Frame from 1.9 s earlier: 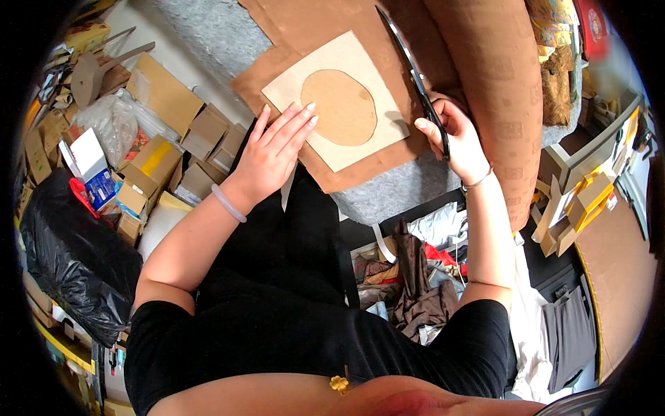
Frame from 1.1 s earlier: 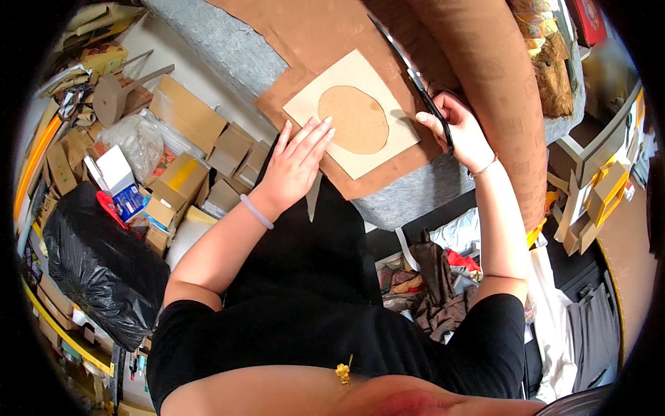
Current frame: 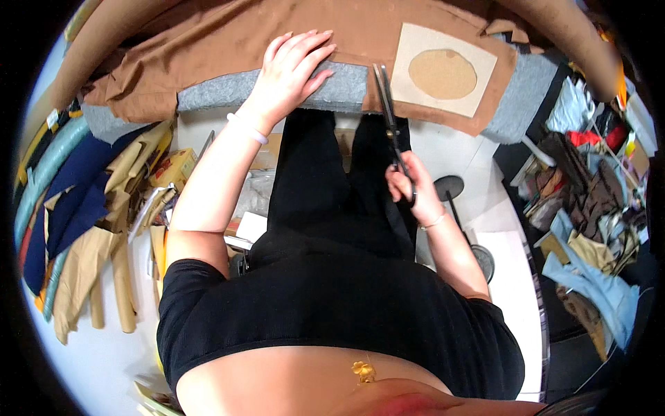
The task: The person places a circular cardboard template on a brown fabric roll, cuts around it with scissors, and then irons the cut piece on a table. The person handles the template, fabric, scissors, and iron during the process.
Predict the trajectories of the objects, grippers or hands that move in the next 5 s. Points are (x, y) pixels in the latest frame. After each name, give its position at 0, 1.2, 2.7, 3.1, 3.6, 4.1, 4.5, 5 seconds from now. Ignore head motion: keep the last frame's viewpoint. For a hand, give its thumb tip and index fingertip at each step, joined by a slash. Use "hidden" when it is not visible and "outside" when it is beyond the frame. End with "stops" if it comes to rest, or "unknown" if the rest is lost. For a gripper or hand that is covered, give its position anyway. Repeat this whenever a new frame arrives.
large black scissors: (392, 133) (355, 154) (359, 146) (360, 144) (361, 143) (363, 134) (364, 123) (369, 114)
left hand: (327, 72)/(333, 49) (347, 87)/(362, 80) (345, 114)/(356, 110) stops
right hand: (389, 175)/(395, 171) (340, 191)/(351, 187) (342, 177)/(351, 178) (343, 175)/(353, 177) (343, 173)/(354, 175) (344, 165)/(356, 166) (346, 155)/(359, 156) (349, 145)/(362, 148)

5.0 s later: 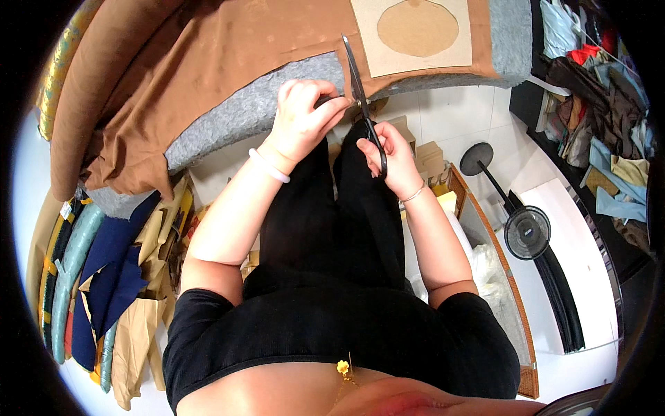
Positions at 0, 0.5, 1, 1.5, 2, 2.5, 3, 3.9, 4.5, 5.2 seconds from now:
large black scissors: (363, 102) (363, 93) (363, 82) (358, 66) (352, 45) (350, 44) (508, 68) (483, 13) (463, 23) (130, 119)
cardboard template with oval: (416, 28) (416, 28) (416, 28) (416, 28) (416, 28) (416, 28) (416, 27) (410, 28) (194, 339) (123, 320)
brown fabric piece: (418, 35) (418, 35) (418, 35) (418, 35) (418, 35) (418, 35) (421, 34) (414, 25) (190, 337) (120, 322)
left hand: (339, 111)/(346, 103) (342, 113)/(346, 105) (342, 115)/(346, 106) (340, 115)/(343, 106) (337, 115)/(341, 108) (335, 116)/(334, 107) (374, 24)/(321, 4) (384, 28)/(361, 38) (217, 337)/(210, 340) (138, 323)/(135, 325)
right hand: (354, 142)/(370, 141) (353, 130)/(367, 130) (352, 117)/(367, 116) (344, 97)/(362, 100) (341, 79)/(366, 87) (339, 83)/(362, 89) (472, 82)/(483, 92) (466, 30)/(471, 36) (450, 45)/(462, 51) (153, 146)/(158, 139)

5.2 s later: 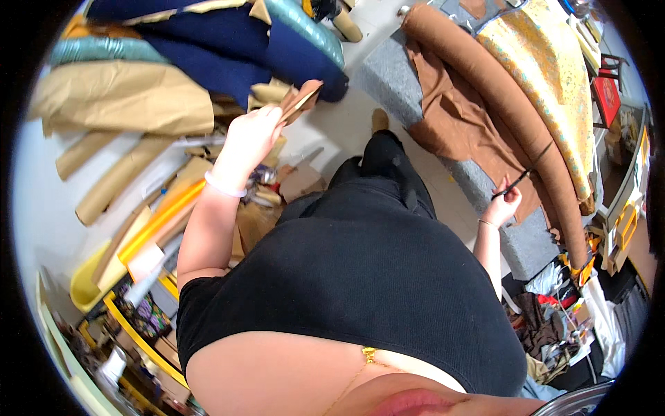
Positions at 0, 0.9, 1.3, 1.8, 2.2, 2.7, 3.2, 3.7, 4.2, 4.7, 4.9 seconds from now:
large black scissors: (521, 177) (496, 68) (492, 76) (495, 79) (445, 65) outside outside outside outside stops
cardboard template with oval: (298, 104) outside outside outside hidden hidden hidden hidden hidden hidden hidden
brown fabric piece: (300, 99) outside outside outside hidden hidden hidden outside hidden hidden hidden
black-framed chair with red seat: (605, 101) (605, 101) (605, 101) (605, 101) (605, 101) (605, 101) (605, 101) (570, 32) outside outside outside
left hand: (281, 126)/(274, 121) outside outside outside unknown
right hand: (502, 180)/(506, 184) (479, 80)/(488, 85) (470, 86)/(478, 90) (469, 86)/(480, 92) (438, 70)/(433, 79) outside outside outside outside outside outside

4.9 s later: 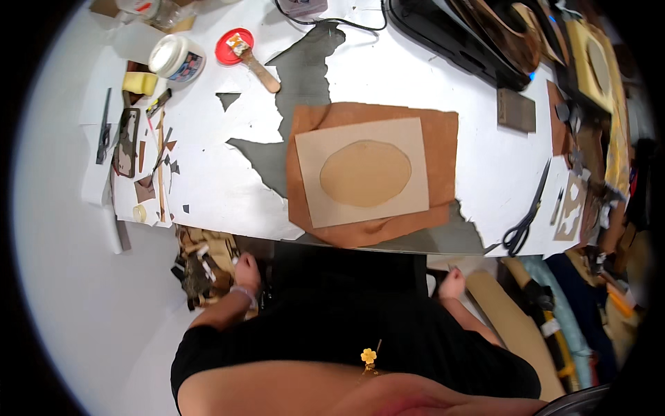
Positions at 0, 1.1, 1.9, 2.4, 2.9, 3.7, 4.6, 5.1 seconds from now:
cardboard template with oval: (364, 173) (369, 163) (380, 161) (431, 176) (423, 177) (422, 169) stops
brown fabric piece: (371, 174) (376, 165) (407, 166) (425, 171) (415, 170) stops
left hand: (250, 251)/(252, 256) (343, 204)/(329, 132) (333, 199)/(367, 126) (375, 213)/(414, 142) (369, 209)/(367, 120) (376, 214)/(367, 162) (374, 213)/(365, 150) (413, 207)/(454, 138)
right hand: (454, 266)/(450, 270) (448, 169)/(465, 148) (479, 168)/(491, 154) (499, 183)/(504, 168) (466, 191)/(483, 171) (472, 185)/(478, 173) (525, 213)/(536, 204) (512, 230)/(524, 228)

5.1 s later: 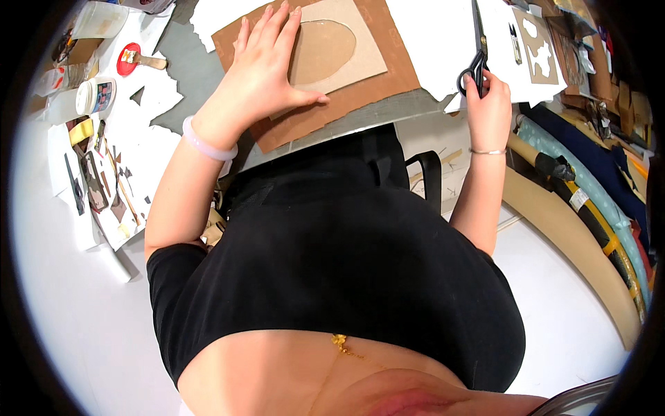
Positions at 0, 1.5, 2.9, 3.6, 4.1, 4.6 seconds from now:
large black scissors: (480, 54) (429, 142) (423, 115) (417, 104) (412, 95) (407, 76)
left hand: (322, 94)/(306, 7) (330, 80)/(329, 23) unknown
right hand: (467, 78)/(484, 73) (432, 179)/(435, 176) (424, 157)/(432, 158) (421, 141)/(429, 145) (415, 135)/(429, 139) (416, 110)/(427, 121)

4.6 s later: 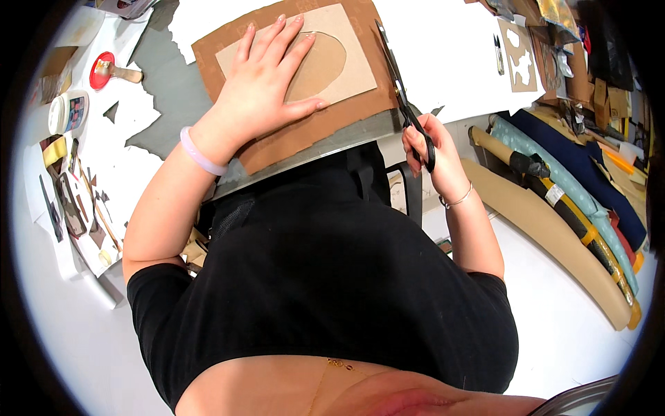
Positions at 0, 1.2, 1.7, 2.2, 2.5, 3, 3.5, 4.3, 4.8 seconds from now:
large black scissors: (402, 96) (393, 73) (391, 56) (388, 44) (384, 41) (473, 62) (472, 60) (463, 36) (482, 53)
narrow brown fabric strip: hidden hidden hidden hidden (370, 21) (381, 40) (313, 219) hidden hidden
right hand: (405, 127)/(414, 135) (396, 102)/(410, 114) (397, 79)/(408, 98) (394, 63)/(404, 84) (387, 60)/(404, 76) (480, 80)/(465, 95) (456, 74)/(479, 80) (456, 61)/(475, 52) (380, 80)/(387, 57)

